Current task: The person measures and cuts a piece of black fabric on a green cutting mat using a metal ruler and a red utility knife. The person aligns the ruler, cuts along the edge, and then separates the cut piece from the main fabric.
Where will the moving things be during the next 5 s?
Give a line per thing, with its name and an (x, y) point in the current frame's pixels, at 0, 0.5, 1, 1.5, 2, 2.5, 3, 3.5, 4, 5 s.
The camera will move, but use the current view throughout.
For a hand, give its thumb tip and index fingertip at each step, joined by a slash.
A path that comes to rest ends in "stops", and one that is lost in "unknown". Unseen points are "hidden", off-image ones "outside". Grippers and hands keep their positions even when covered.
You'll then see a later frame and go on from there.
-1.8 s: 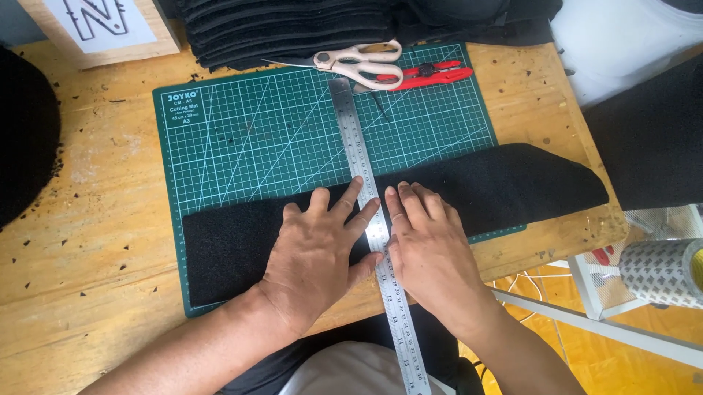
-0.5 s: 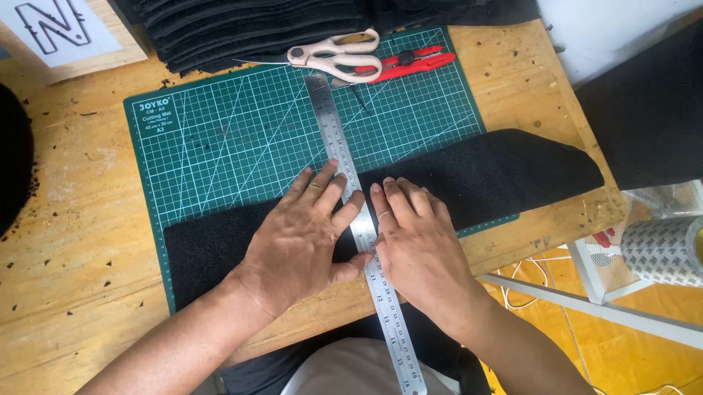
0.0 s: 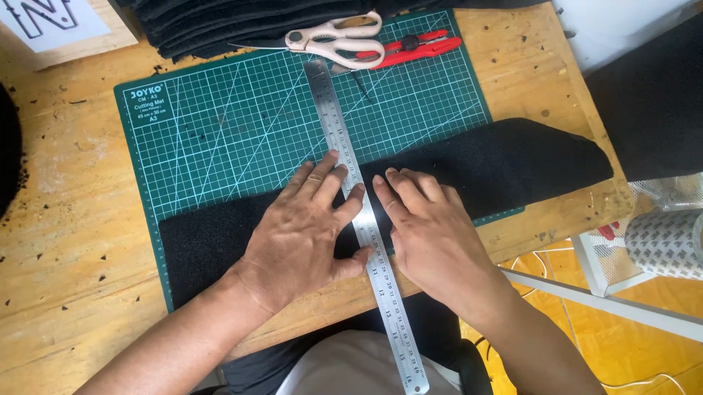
red utility knife: (409, 50) (409, 50) (409, 50) (409, 50) (409, 50) (409, 50) (395, 54) (434, 51) (454, 170) (400, 236)
left hand: (374, 257)/(362, 188) (376, 257)/(361, 191) (386, 261)/(360, 192) (386, 265)/(360, 192) (385, 267)/(359, 189) (383, 266)/(359, 190) (384, 265)/(358, 188) (383, 264)/(356, 178) (386, 263)/(355, 170) (387, 261)/(355, 168)
right hand: (392, 229)/(377, 178) (404, 222)/(377, 180) (405, 221)/(379, 180) (404, 222)/(379, 179) (405, 221)/(378, 180) (398, 206)/(381, 167) (412, 67)/(399, 24) (452, 55)/(437, 20) (453, 208)/(459, 166) (388, 270)/(398, 213)

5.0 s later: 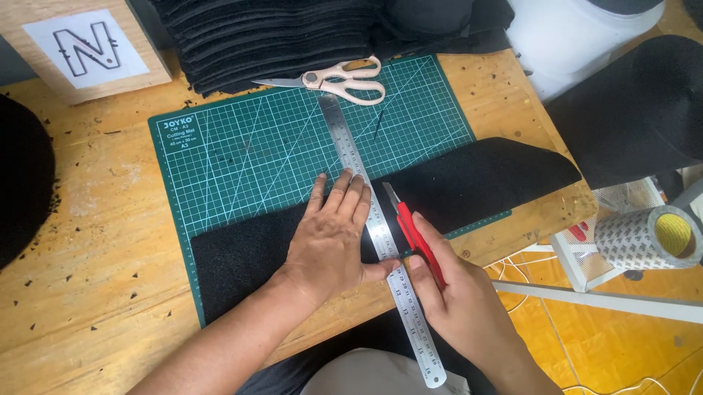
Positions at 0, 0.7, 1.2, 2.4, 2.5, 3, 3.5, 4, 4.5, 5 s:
red utility knife: (416, 238) (392, 219) (391, 219) (395, 231) (395, 234) (402, 251) (410, 270) (417, 287) (424, 300) (427, 260)
right hand: (410, 266)/(412, 218) (393, 254)/(391, 207) (391, 253)/(388, 205) (396, 271)/(393, 220) (397, 276)/(394, 224) (402, 294)/(399, 242) (414, 315)/(410, 262) (424, 338)/(420, 284) (430, 350)/(426, 296) (435, 308)/(431, 253)

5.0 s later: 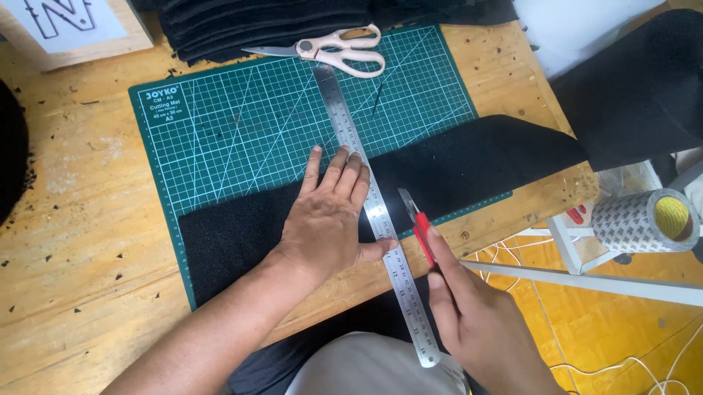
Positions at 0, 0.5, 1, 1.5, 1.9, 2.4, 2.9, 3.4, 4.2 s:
red utility knife: (426, 240) (391, 196) (389, 198) (399, 227) (411, 258) (418, 275) (431, 293) (393, 196) (393, 212)
right hand: (434, 289)/(431, 233) (392, 234)/(392, 186) (394, 234)/(389, 187) (402, 270)/(397, 218) (415, 309)/(413, 256) (423, 325)/(420, 273) (442, 339)/(439, 282) (397, 237)/(395, 188) (401, 254)/(393, 203)

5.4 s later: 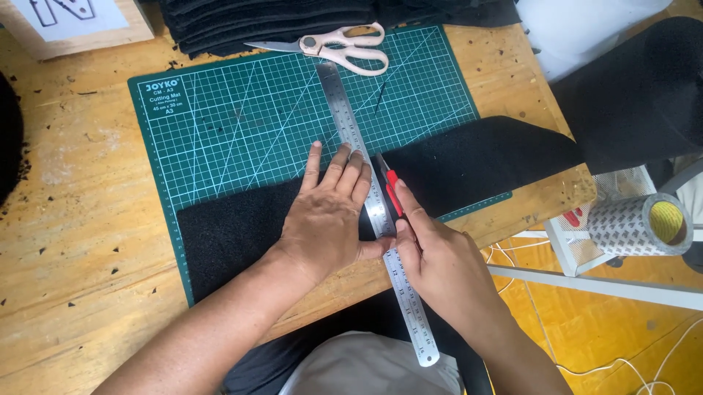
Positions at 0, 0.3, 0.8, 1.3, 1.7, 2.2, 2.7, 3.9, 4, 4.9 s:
metal ruler: (376, 210) (377, 209) (376, 209) (377, 210) (378, 212) (381, 217) (378, 190) stops
red utility knife: (394, 195) (391, 196) (397, 209) (435, 267) (454, 168) (452, 136) (450, 127) (456, 139) stops
black fabric strip with tapered end: (479, 161) (479, 161) (479, 161) (479, 161) (493, 152) (503, 134) (499, 128) (487, 134) stops
rectangular black fabric piece: hidden hidden hidden hidden (266, 233) (266, 233) (261, 226) (305, 216) (299, 208) (276, 234)
left hand: (401, 247)/(365, 164) (400, 248)/(366, 164) (400, 246)/(365, 164) (400, 245)/(367, 163) (399, 244)/(367, 164) (399, 245)/(367, 162) (362, 210)/(342, 167) (246, 166)/(220, 175) (236, 181)/(220, 182) (164, 288)/(189, 266)
right hand: (400, 234)/(399, 186) (396, 235)/(393, 186) (403, 249)/(395, 198) (448, 312)/(439, 250) (444, 209)/(460, 162) (449, 150)/(462, 126) (443, 150)/(451, 132) (347, 244)/(361, 168) (344, 217)/(349, 152) (281, 219)/(238, 198)

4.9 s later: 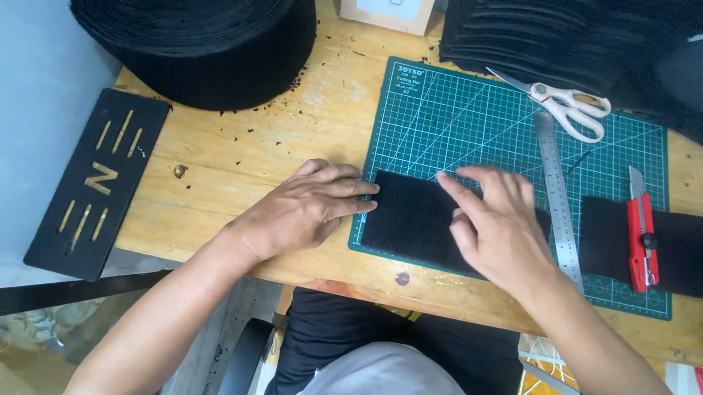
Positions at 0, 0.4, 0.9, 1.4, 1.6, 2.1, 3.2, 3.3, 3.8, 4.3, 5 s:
left hand: (344, 216)/(372, 211) (350, 216)/(375, 202) (336, 210)/(363, 187) (340, 214)/(364, 198) (342, 218)/(366, 203) stops
right hand: (457, 215)/(436, 180) (394, 249)/(379, 215) (395, 248)/(370, 224) stops

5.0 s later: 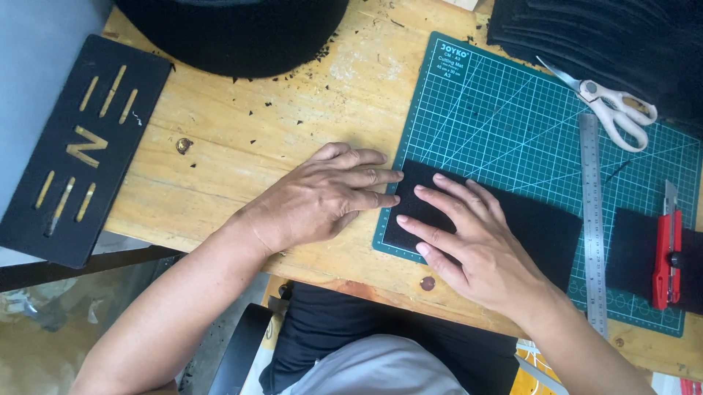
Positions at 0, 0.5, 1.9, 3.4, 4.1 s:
rectangular black fabric piece: (483, 226) (483, 226) (483, 226) (507, 230) (488, 233)
left hand: (371, 215)/(398, 203) (371, 215)/(398, 203) (372, 214)/(397, 202) (433, 202)/(458, 180) (434, 205)/(460, 183)
right hand: (422, 251)/(397, 222) (421, 251)/(397, 222) (420, 250)/(396, 222) (428, 250)/(409, 229) (474, 258)/(468, 219)

